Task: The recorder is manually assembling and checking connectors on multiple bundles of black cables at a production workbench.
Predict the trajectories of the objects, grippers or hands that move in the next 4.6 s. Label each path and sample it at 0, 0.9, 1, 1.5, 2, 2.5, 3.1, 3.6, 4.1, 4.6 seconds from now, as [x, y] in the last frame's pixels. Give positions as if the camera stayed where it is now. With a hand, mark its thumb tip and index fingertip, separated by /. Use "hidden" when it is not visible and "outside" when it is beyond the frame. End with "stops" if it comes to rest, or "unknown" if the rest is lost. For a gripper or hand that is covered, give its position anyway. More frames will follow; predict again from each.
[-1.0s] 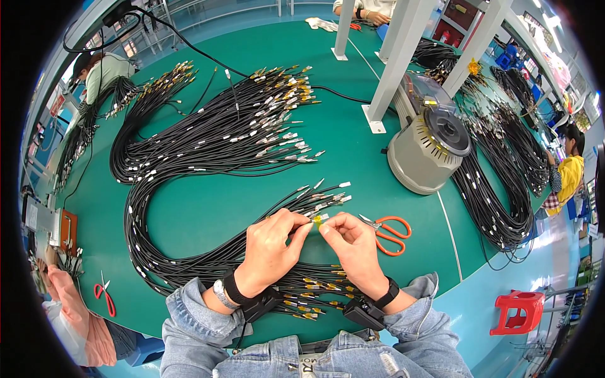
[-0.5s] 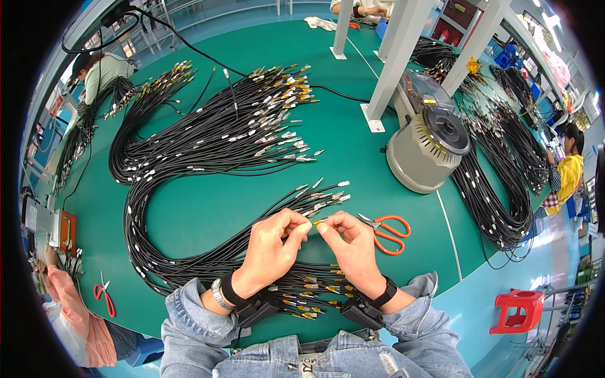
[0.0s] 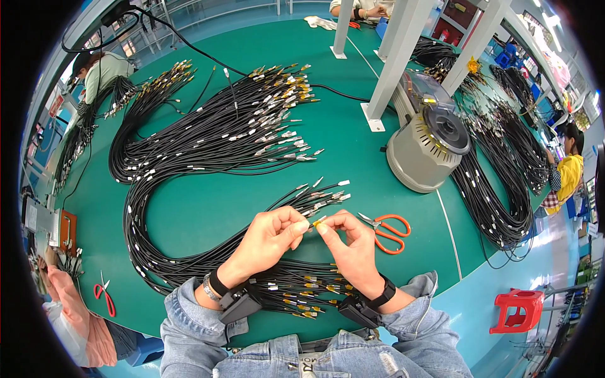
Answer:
black cable with metal connector: [311, 225] [312, 227] [312, 229] [305, 240] [364, 284] [364, 284] hidden hidden hidden hidden
black cable with metal connector: hidden hidden hidden hidden hidden hidden [303, 210] [340, 216] stops
small piece of yellow tape: hidden hidden hidden hidden hidden [460, 150] [365, 195] [348, 217] stops
left hand: [307, 224]/[304, 231] [308, 221]/[308, 235] [310, 224]/[308, 238] [305, 237]/[303, 248] [312, 233]/[310, 224] [294, 222]/[289, 216] [309, 216]/[303, 211] [340, 219]/[339, 216] stops
right hand: [319, 229]/[322, 228] [312, 231]/[314, 221] [314, 233]/[316, 226] [315, 240]/[314, 238] [453, 159]/[447, 164] [460, 152]/[455, 161] [367, 200]/[368, 207] [349, 225]/[352, 224] stops

